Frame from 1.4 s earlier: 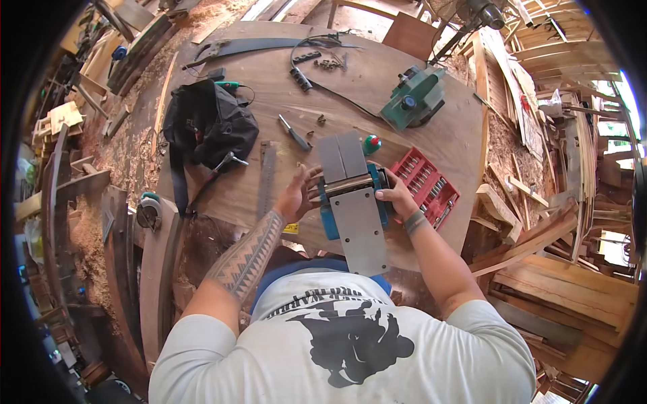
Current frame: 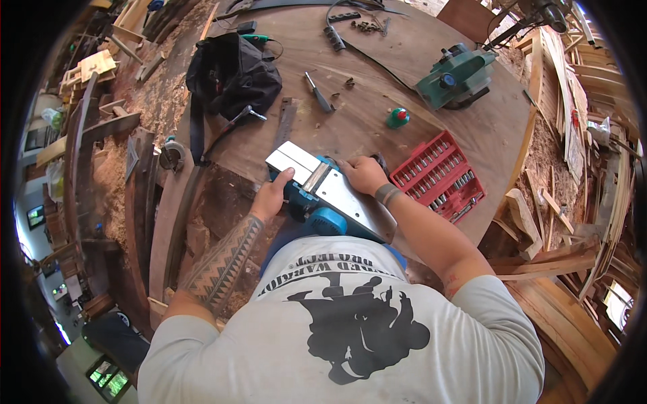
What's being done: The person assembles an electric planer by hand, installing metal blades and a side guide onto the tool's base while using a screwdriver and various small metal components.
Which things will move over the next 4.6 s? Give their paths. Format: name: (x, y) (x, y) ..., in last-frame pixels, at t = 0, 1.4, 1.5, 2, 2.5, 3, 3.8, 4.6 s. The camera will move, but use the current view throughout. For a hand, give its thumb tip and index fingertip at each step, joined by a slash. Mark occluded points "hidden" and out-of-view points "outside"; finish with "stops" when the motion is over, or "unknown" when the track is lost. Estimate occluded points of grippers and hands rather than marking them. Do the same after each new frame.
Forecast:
small chrome ratchet wrench: (250, 112) (243, 99) (248, 98) (339, 173) (328, 174) (320, 176) (319, 171) (339, 159)
left hand: (288, 169)/(295, 187) (310, 202)/(331, 175) (308, 203)/(330, 176) (302, 201)/(325, 180) (302, 198)/(322, 174) (302, 200)/(320, 175) (304, 199)/(318, 175) (304, 198)/(324, 166)
right hand: (340, 162)/(344, 171) (245, 112)/(245, 102) (253, 114)/(249, 96) (334, 184)/(343, 163) (330, 183)/(328, 174) (329, 181)/(324, 176) (323, 179)/(317, 172) (334, 170)/(338, 159)

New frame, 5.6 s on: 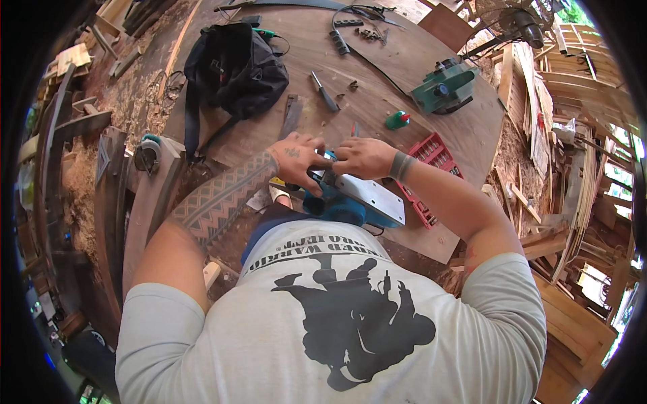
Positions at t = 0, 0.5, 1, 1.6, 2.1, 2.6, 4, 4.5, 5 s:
left hand: (314, 196)/(329, 168) (317, 196)/(334, 167) (323, 199)/(335, 164) (326, 204)/(333, 164) (328, 203)/(333, 166) (329, 208)/(333, 171) (325, 208)/(335, 168) (322, 208)/(335, 180) (324, 208)/(335, 180)
right hand: (347, 173)/(339, 168) (330, 166)/(337, 163) (339, 159)/(345, 162) (340, 167)/(344, 162) (338, 164)/(342, 161) (336, 156)/(341, 159) (351, 163)/(345, 157) (350, 168)/(340, 164) (344, 166)/(336, 160)

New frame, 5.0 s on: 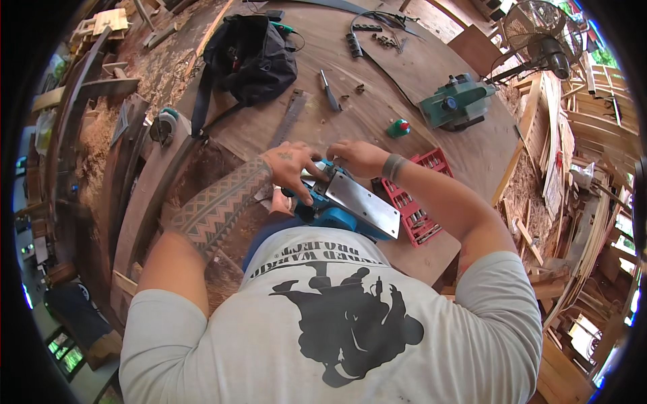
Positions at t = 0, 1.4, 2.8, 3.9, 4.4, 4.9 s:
small chrome ratchet wrench: (334, 162) (344, 174) hidden (349, 160) stops
left hand: (305, 204)/(323, 179) (310, 213)/(327, 186) (319, 192)/(324, 175) (334, 169)/(337, 166) (340, 167)/(338, 167) (338, 165)/(341, 164)
right hand: (335, 166)/(329, 160) (334, 165)/(350, 180) (330, 164)/(341, 157) (347, 164)/(349, 163) stops

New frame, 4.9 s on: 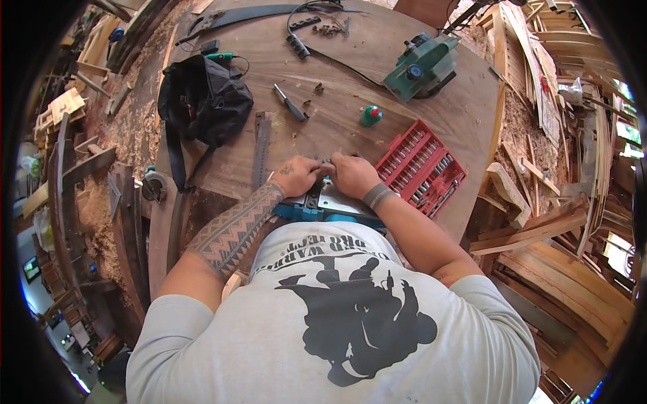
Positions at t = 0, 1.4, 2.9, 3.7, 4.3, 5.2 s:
small chrome ratchet wrench: (328, 162) (325, 162) (321, 169) (316, 171) (316, 169) (326, 153)
right hand: (328, 169)/(337, 167) (323, 175)/(322, 161) (324, 178)/(320, 167) (319, 176)/(324, 169) (319, 176)/(326, 169) (323, 161)/(323, 155)

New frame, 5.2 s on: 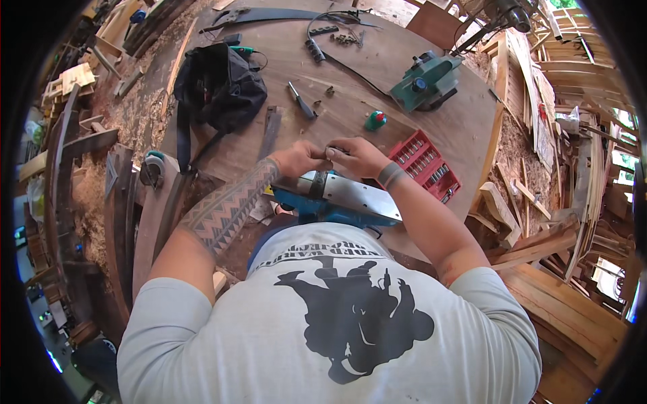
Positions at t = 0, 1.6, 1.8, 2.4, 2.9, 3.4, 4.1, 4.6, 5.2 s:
small chrome ratchet wrench: (331, 150) (321, 171) (320, 170) (315, 166) (318, 169) (311, 174) (311, 175) (313, 172) (322, 161)
left hand: (328, 168)/(329, 165) (325, 183)/(317, 181) (324, 183)/(316, 181) (314, 185)/(314, 181) (310, 195)/(312, 186) (316, 186)/(315, 183) (319, 186)/(314, 183) (319, 186)/(313, 181) (307, 185)/(312, 178)
right hand: (328, 155)/(328, 152) (322, 177)/(332, 173) (320, 175)/(330, 172) (320, 178)/(311, 165) (318, 176)/(314, 165) (317, 178)/(320, 171) (318, 180)/(324, 172) (319, 177)/(323, 170) (318, 169)/(321, 159)

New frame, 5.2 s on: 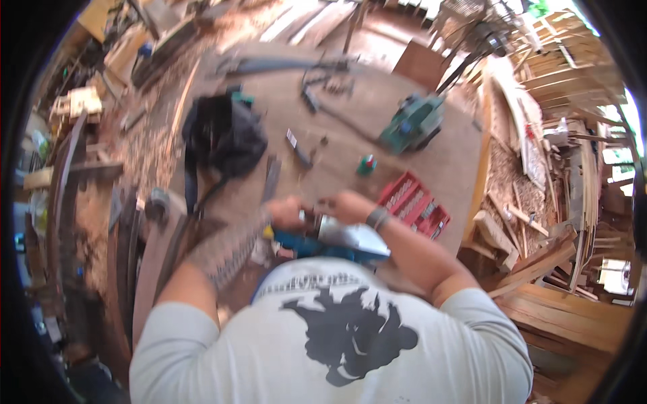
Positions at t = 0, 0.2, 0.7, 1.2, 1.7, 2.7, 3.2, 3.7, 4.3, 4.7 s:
small chrome ratchet wrench: (318, 205) (321, 205) (317, 211) (312, 215) stops
right hand: (315, 213)/(317, 204) (316, 210)/(316, 205) (316, 218)/(314, 209) (316, 224)/(311, 211) (313, 225)/(317, 217) (313, 224)/(320, 221) (312, 224)/(322, 225) (313, 224)/(317, 214) (312, 224)/(314, 215) (315, 225)/(310, 213)

